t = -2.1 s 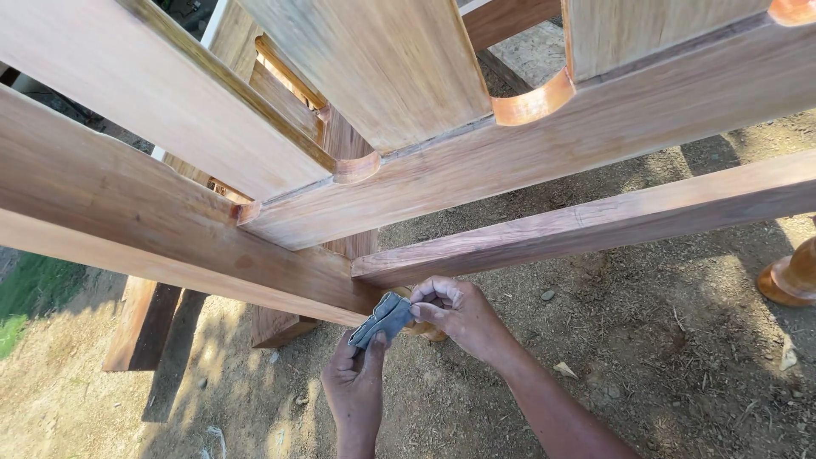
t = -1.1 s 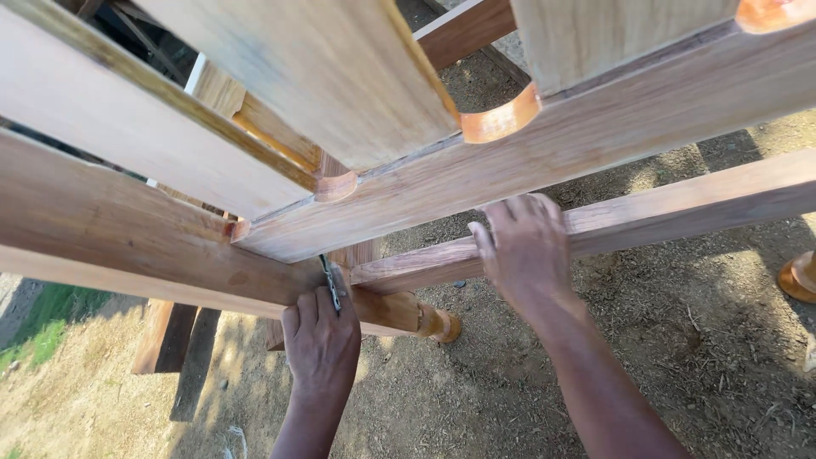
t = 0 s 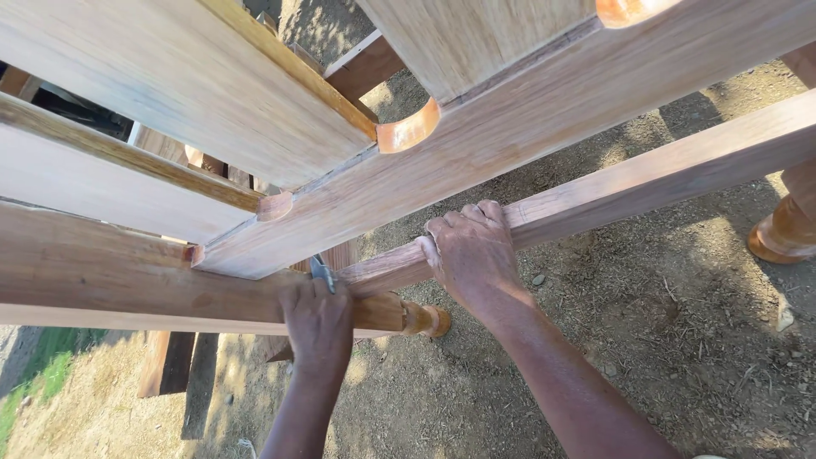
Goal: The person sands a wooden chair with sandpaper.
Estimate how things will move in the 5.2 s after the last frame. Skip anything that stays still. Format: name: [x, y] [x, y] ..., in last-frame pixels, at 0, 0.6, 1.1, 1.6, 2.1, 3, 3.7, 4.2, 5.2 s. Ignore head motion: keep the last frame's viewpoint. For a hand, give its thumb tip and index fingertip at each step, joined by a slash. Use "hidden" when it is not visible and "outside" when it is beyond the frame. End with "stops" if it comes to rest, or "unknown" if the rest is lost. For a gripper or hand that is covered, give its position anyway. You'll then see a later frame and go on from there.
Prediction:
folded gray sandpaper: [323, 272] [321, 269] [316, 285] [285, 295] [224, 304] [279, 310] [320, 312] [329, 307] [319, 302]
left hand: [328, 296]/[328, 298] [321, 297]/[315, 280] [322, 308]/[318, 297] [288, 323]/[288, 308] [242, 328]/[237, 309] [283, 332]/[281, 319] [324, 324]/[320, 315] [344, 326]/[339, 322] [335, 321]/[330, 304]
right hand: [421, 238]/[433, 231] [423, 239]/[433, 231] [424, 242]/[434, 232] [426, 245]/[437, 230] [424, 248]/[434, 231] stops

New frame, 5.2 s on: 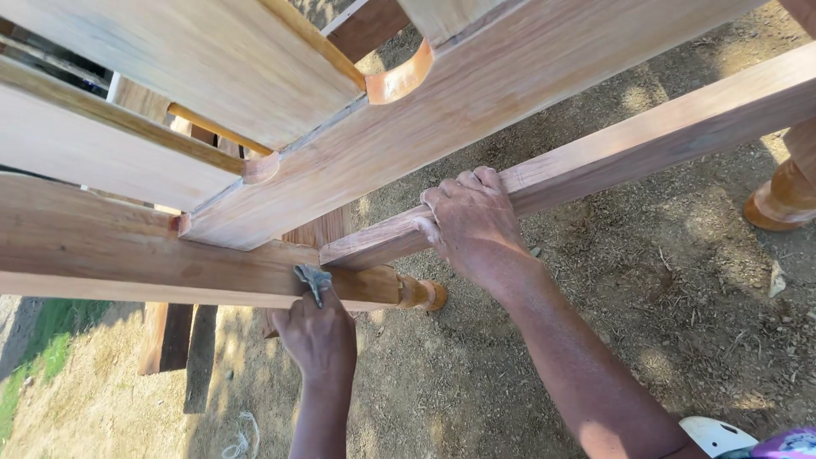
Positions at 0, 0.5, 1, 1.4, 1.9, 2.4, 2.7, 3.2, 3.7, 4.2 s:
folded gray sandpaper: [314, 280] [325, 283] [326, 284] [349, 287] [358, 288] [348, 288] [334, 285] [322, 286] [331, 288] [336, 293]
left hand: [329, 300]/[324, 283] [339, 306]/[332, 285] [339, 303]/[333, 287] [362, 308]/[359, 297] [368, 312]/[365, 300] [361, 306]/[360, 299] [346, 300]/[345, 297] [336, 298]/[333, 289] [343, 302]/[341, 291] [347, 307]/[346, 296]

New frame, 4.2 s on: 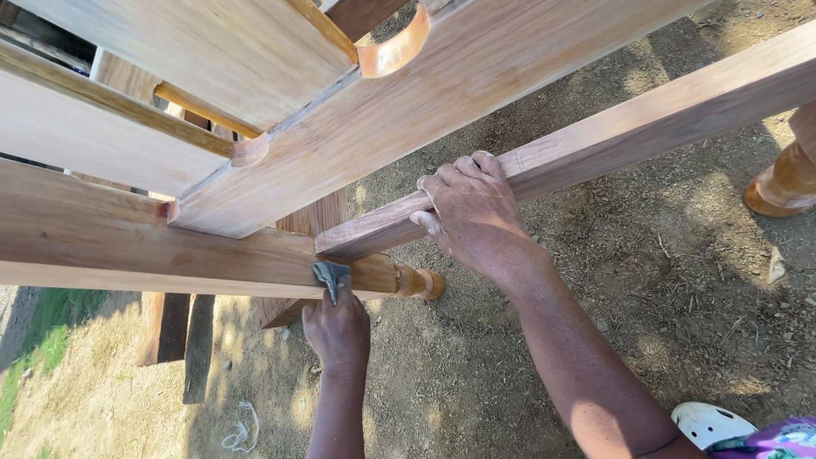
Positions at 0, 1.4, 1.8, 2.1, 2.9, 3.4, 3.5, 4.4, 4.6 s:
folded gray sandpaper: [331, 277] [339, 268] [313, 266] [347, 269] [333, 268] [342, 278] [363, 282] stops
left hand: [343, 290]/[342, 280] [349, 281]/[352, 282] [330, 274]/[329, 271] [359, 279]/[359, 282] [349, 279]/[349, 277] [352, 300]/[340, 271] [365, 307]/[360, 273] [366, 290]/[366, 281] [368, 295]/[369, 282]

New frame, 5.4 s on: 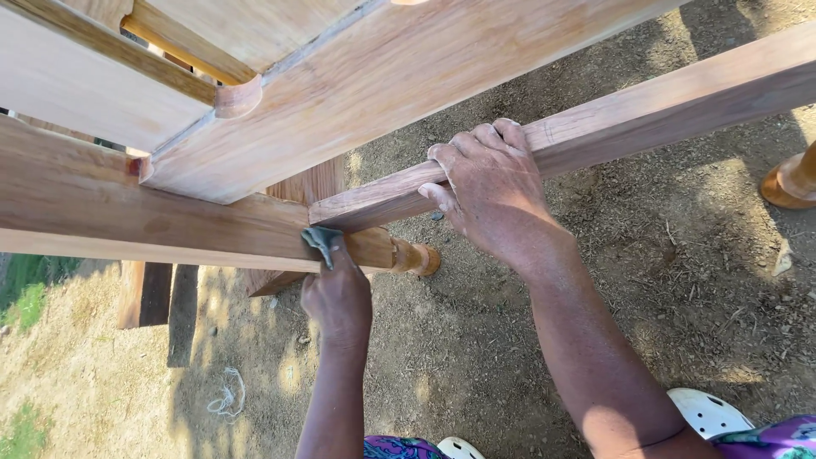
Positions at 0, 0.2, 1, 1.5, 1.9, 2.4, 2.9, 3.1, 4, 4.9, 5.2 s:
folded gray sandpaper: [321, 241] [331, 242] [380, 310] [374, 317] [396, 292] [396, 291] [397, 293] [393, 292] [409, 259] [427, 262] [433, 242]
left hand: [341, 252]/[336, 243] [352, 261]/[349, 256] [384, 316]/[394, 299] [376, 338]/[384, 329] [353, 312]/[345, 296] [375, 311]/[361, 280] [382, 313]/[358, 277] [375, 311]/[355, 272] [378, 273]/[381, 247] [404, 284]/[391, 247] [357, 271]/[357, 256]
right hand: [429, 194]/[439, 153] [427, 192]/[439, 154] [368, 282]/[368, 265] [390, 311]/[385, 282] [407, 296]/[416, 286] [407, 298]/[415, 290] [407, 298]/[416, 288] [408, 295]/[415, 286] [416, 254]/[410, 242] [434, 263]/[440, 250] [436, 253]/[439, 244]

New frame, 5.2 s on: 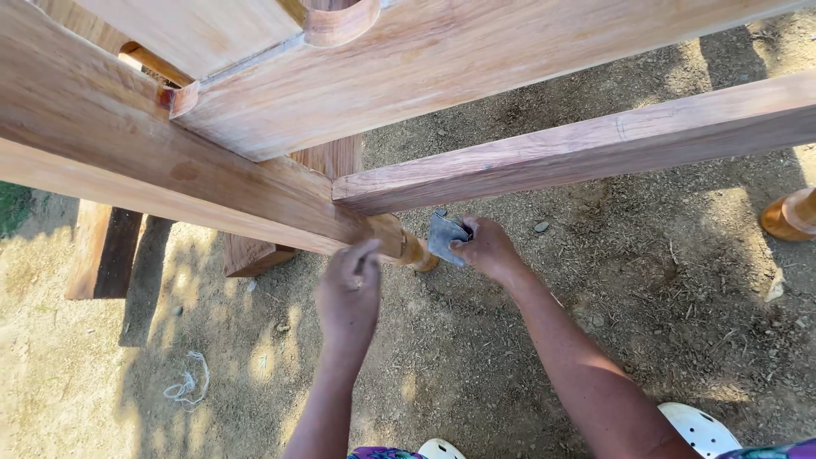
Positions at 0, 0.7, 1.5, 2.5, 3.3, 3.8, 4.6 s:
folded gray sandpaper: [446, 237] [388, 246] [380, 242] [407, 245] [383, 238] [397, 246] [381, 244]
left hand: [374, 259]/[375, 243] [319, 257]/[247, 225] [344, 248]/[253, 229] [354, 261]/[261, 235] stops
right hand: [449, 248]/[452, 239] [396, 272]/[399, 231] [402, 257]/[387, 225] [421, 262]/[406, 227] [402, 260]/[391, 220] [409, 262]/[399, 229] [400, 256]/[384, 220]

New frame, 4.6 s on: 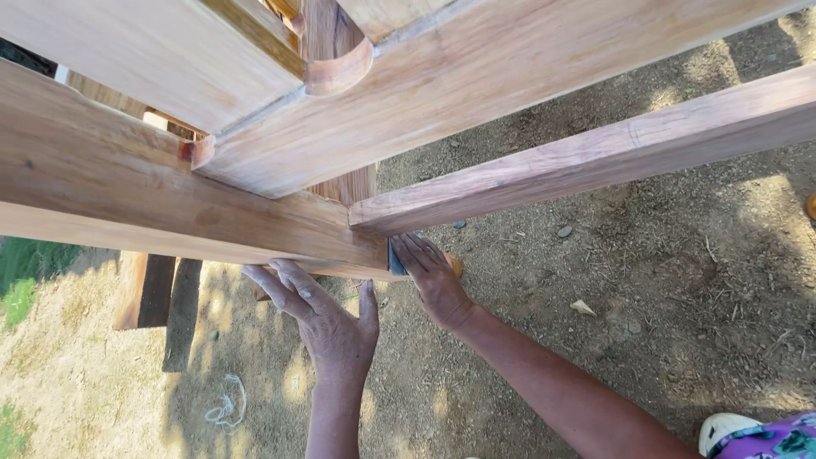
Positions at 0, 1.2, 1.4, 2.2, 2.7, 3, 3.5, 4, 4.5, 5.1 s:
folded gray sandpaper: [395, 258] [376, 270] [373, 275] [381, 269] [376, 260] [377, 257] [378, 258] [407, 261] [404, 277] [422, 279]
left hand: [369, 282]/[272, 260] [353, 286]/[271, 258] [343, 285]/[272, 259] [351, 287]/[268, 265] [358, 287]/[271, 265] [360, 286]/[271, 265] [358, 290]/[274, 265] [347, 296]/[273, 262] [353, 290]/[278, 262] [353, 288]/[280, 260]
right hand: [415, 268]/[397, 234] [394, 292]/[379, 253] [386, 298]/[377, 255] [395, 283]/[380, 249] [391, 278]/[383, 247] [382, 270]/[373, 240] [389, 271]/[379, 238] [418, 269]/[404, 245] [406, 288]/[400, 261] [427, 295]/[417, 263]

